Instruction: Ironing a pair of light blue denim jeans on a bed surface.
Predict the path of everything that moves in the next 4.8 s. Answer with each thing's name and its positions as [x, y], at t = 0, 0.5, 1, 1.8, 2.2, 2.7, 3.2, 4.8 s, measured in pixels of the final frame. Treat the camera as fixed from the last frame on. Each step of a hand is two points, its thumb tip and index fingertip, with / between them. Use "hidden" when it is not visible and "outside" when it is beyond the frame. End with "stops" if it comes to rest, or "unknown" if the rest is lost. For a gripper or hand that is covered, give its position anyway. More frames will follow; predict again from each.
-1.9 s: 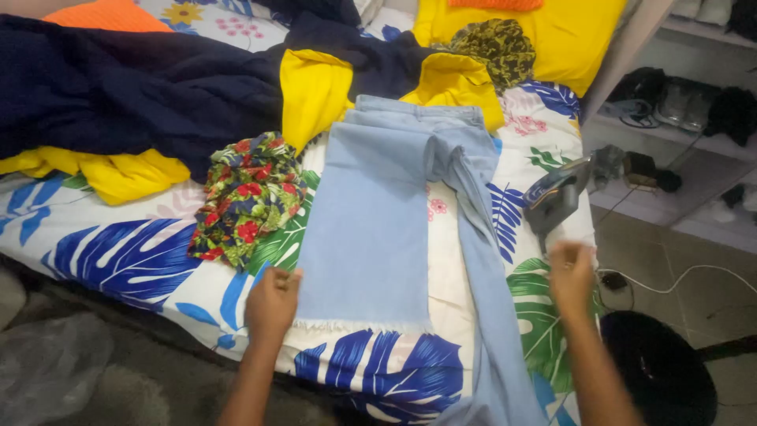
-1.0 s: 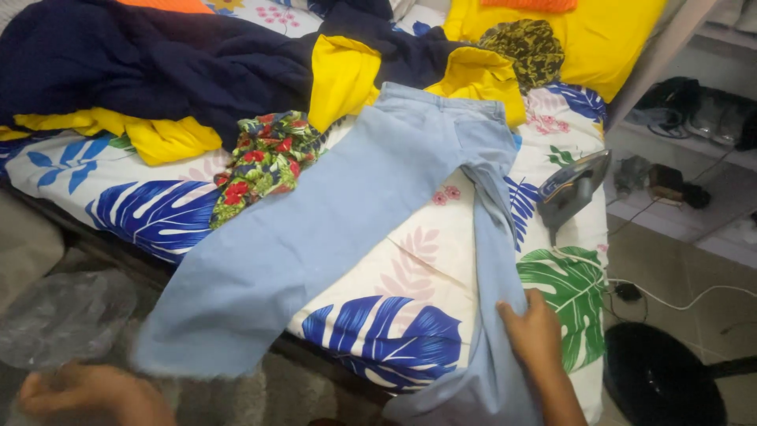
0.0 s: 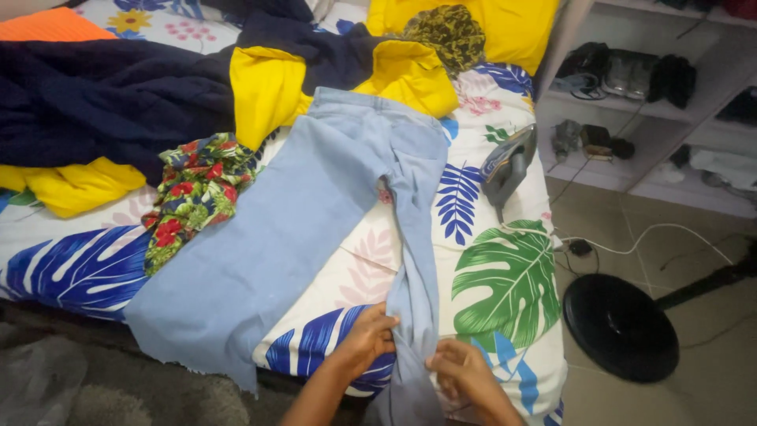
light blue denim jeans: [361, 195] [357, 197] [354, 204] [344, 213] [355, 213] [350, 211] [351, 204] [347, 226]
left hand: [397, 318]/[409, 308] [394, 327]/[408, 286] [404, 329]/[423, 314] [398, 334]/[400, 304] [376, 328]/[395, 310] [332, 354]/[365, 343] [333, 266]/[373, 267] [338, 319]/[350, 313]
right hand: [430, 363]/[431, 356] [446, 424]/[459, 420] [437, 381]/[451, 364] outside [463, 360]/[438, 346] [522, 371]/[518, 372] [490, 381]/[505, 364] [479, 401]/[475, 387]

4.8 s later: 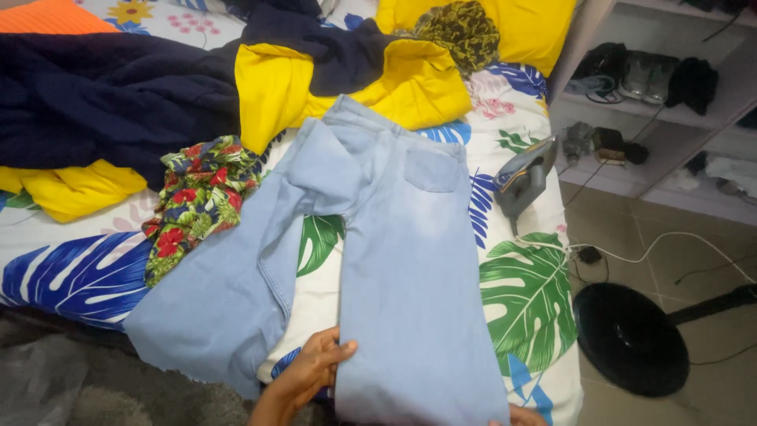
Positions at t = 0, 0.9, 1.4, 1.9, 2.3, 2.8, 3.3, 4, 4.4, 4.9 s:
light blue denim jeans: [361, 237] [350, 250] [350, 248] [355, 246] [352, 241] [348, 237] [345, 228] stops
gray electric clothes iron: [524, 179] [524, 179] [524, 179] [524, 179] [523, 174] [450, 203] [431, 175] [416, 168] [419, 173] [452, 175]
left hand: [357, 345]/[367, 336] [351, 306]/[359, 299] [357, 262]/[355, 258] [352, 235]/[345, 236] [348, 231]/[333, 250] [345, 226]/[334, 246] [342, 227]/[329, 249] stops
right hand: [494, 420]/[488, 404] [470, 406]/[465, 388] [465, 408]/[463, 395] [486, 347]/[484, 347] [517, 185]/[534, 185] [442, 170]/[459, 173] [420, 145]/[430, 149] [410, 140]/[414, 142] [410, 146]/[417, 150] [443, 149]/[452, 149]

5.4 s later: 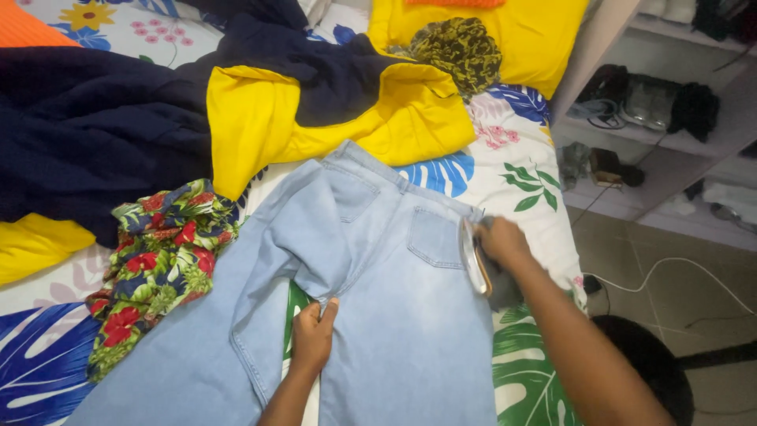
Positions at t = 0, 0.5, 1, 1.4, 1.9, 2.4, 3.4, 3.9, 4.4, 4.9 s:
gray electric clothes iron: [485, 260] [490, 259] [486, 400] [487, 281] [473, 408] [452, 245] [405, 347] [391, 344] [385, 315] [389, 294]
right hand: [477, 228]/[491, 234] [486, 229]/[496, 233] [484, 356]/[499, 359] [485, 249]/[497, 255] [470, 372]/[490, 375] [446, 214]/[455, 217] [397, 305]/[409, 304] [391, 294]/[391, 310] [387, 255]/[388, 272] [393, 237]/[392, 255]

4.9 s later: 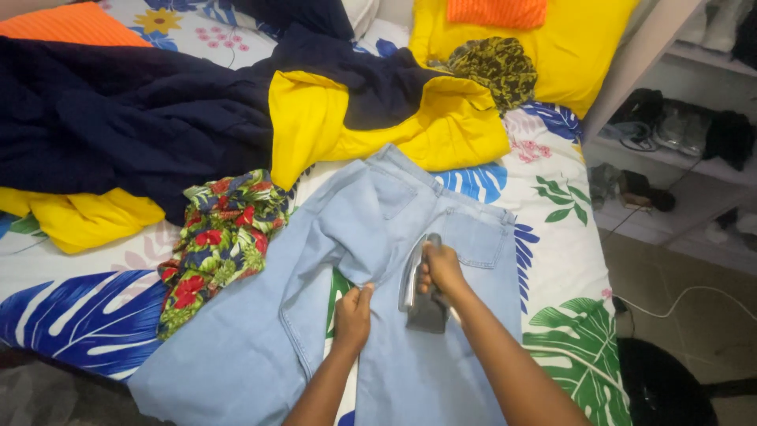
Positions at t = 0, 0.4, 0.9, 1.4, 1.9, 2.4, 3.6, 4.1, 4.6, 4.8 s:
light blue denim jeans: [376, 282] [375, 285] [375, 295] [377, 298] [372, 303] [372, 300] [371, 303] [369, 299] [368, 309] [368, 307]
gray electric clothes iron: [423, 286] [421, 297] [426, 264] [442, 349] [423, 334] [405, 367] [409, 404] [414, 365] [412, 394] [412, 377]
left hand: [369, 284]/[363, 307] [369, 285]/[363, 307] [370, 291]/[363, 312] [378, 343]/[360, 347] [373, 321]/[361, 318] [360, 293]/[353, 293] outside outside outside outside
right hand: [428, 236]/[426, 252] [419, 255]/[420, 269] [432, 222]/[427, 237] [443, 300]/[442, 320] [420, 287]/[425, 312] [394, 324]/[404, 348] [382, 371]/[391, 385] [390, 338]/[402, 354] [388, 371]/[399, 376] [386, 357]/[399, 367]

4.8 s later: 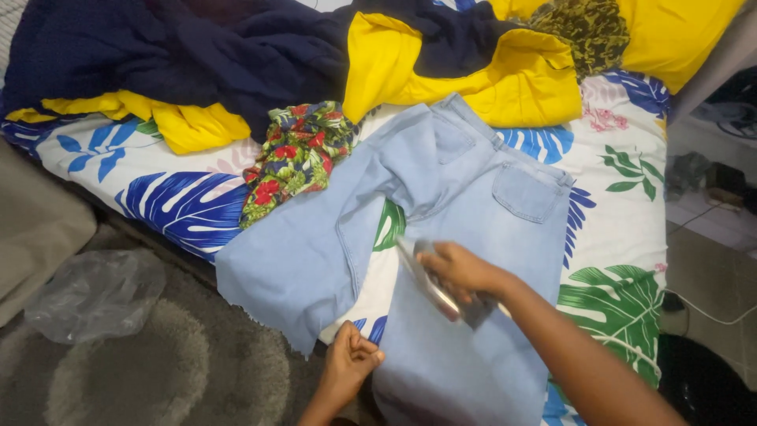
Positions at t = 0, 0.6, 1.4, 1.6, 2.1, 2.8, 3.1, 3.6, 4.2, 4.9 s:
gray electric clothes iron: [442, 284] [440, 265] [464, 287] [472, 285] [514, 300] [519, 331] stops
left hand: [381, 356]/[358, 347] [380, 357]/[359, 350] [437, 260]/[427, 228] stops
right hand: [423, 262]/[432, 276] [424, 236]/[433, 253] [454, 241]/[457, 259] [460, 243]/[466, 265] [518, 255]/[516, 276] [525, 284]/[527, 307] stops

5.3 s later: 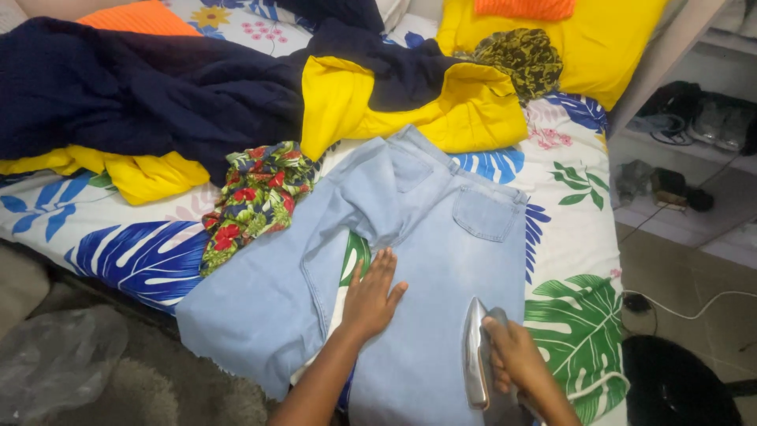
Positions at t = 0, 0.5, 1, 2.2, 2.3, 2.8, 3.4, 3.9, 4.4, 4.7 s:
gray electric clothes iron: [490, 361] [502, 321] [522, 316] [518, 311] [513, 300] [515, 390] [493, 350] [460, 332] [423, 312] [404, 322]
left hand: [405, 285]/[391, 255] [402, 284]/[391, 255] [402, 285]/[392, 255] [400, 298]/[387, 265] [400, 299]/[387, 266] [401, 297]/[389, 264] [398, 298]/[386, 266] [371, 296]/[372, 277] [332, 333]/[337, 313] [298, 337]/[306, 319]
right hand: [489, 316]/[492, 337] [507, 278]/[505, 302] [527, 273]/[527, 297] [512, 272]/[518, 294] [504, 263]/[513, 282] [509, 354]/[515, 369] [478, 314]/[506, 324] [439, 311]/[468, 316] [398, 289]/[425, 287] [375, 307]/[402, 305]

